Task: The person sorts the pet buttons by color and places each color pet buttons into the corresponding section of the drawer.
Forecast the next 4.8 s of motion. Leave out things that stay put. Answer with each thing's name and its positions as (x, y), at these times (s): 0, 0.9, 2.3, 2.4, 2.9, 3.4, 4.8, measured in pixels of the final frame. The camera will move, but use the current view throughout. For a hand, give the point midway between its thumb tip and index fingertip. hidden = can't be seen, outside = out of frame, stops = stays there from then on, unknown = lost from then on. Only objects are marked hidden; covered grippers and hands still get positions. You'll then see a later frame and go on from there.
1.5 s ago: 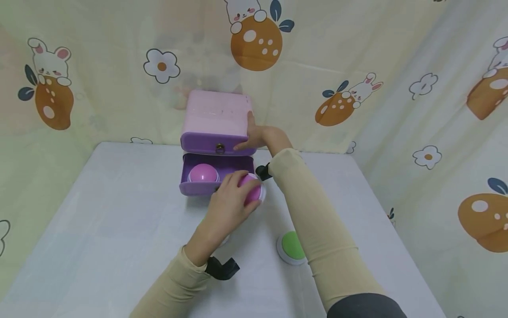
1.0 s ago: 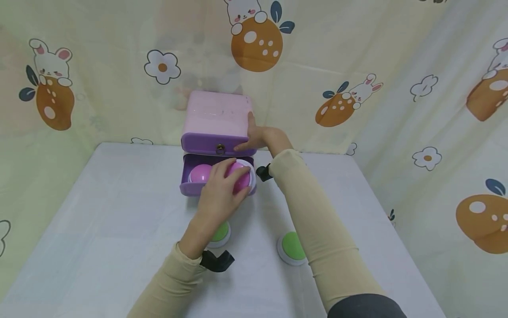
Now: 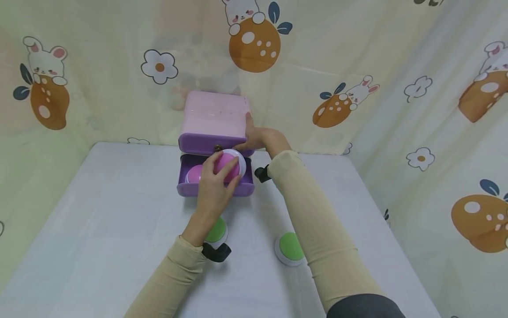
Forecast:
pink pet button: (229, 166) (232, 170) stops
left hand: (248, 167) (249, 170) (252, 171) (252, 171) (252, 173) (252, 174) (208, 151)

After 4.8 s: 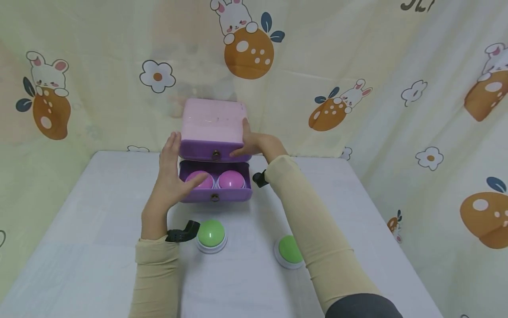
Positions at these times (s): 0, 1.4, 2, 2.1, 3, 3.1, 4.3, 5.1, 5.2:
purple drawer: (214, 185) (214, 184) (213, 182) (213, 182) (214, 180) (214, 180) (213, 177) stops
left hand: (204, 157) (195, 175) stops

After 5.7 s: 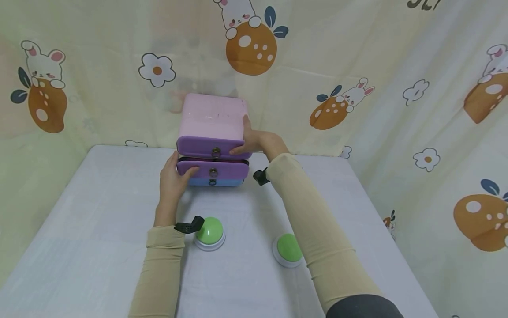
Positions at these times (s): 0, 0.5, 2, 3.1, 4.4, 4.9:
left hand: (200, 158) (200, 157) (198, 156) (177, 158) (220, 180) (222, 180)

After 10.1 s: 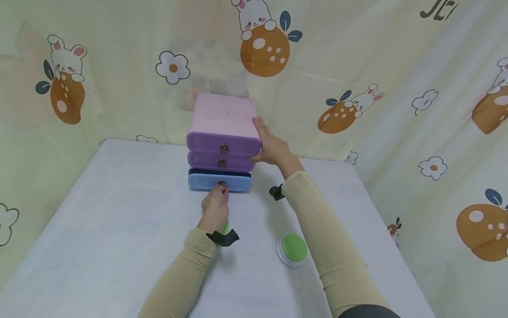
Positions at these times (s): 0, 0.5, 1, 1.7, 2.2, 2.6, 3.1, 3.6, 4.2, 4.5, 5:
left hand: (233, 184) (233, 185) (234, 187) (233, 188) (233, 191) (233, 193) (233, 195) (233, 196) (232, 199) (231, 200) (230, 202)

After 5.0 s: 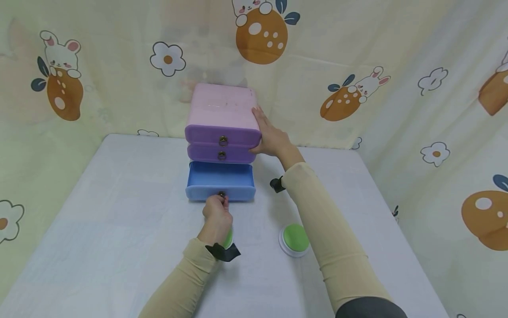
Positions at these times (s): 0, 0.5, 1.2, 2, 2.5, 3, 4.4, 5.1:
green pet button: (224, 238) (224, 238) (224, 238) (223, 239) (223, 238) (223, 239) (232, 213) (240, 188)
left hand: (231, 195) (214, 189) (246, 227) (240, 239) (240, 239) (239, 239) (248, 216) (255, 192)

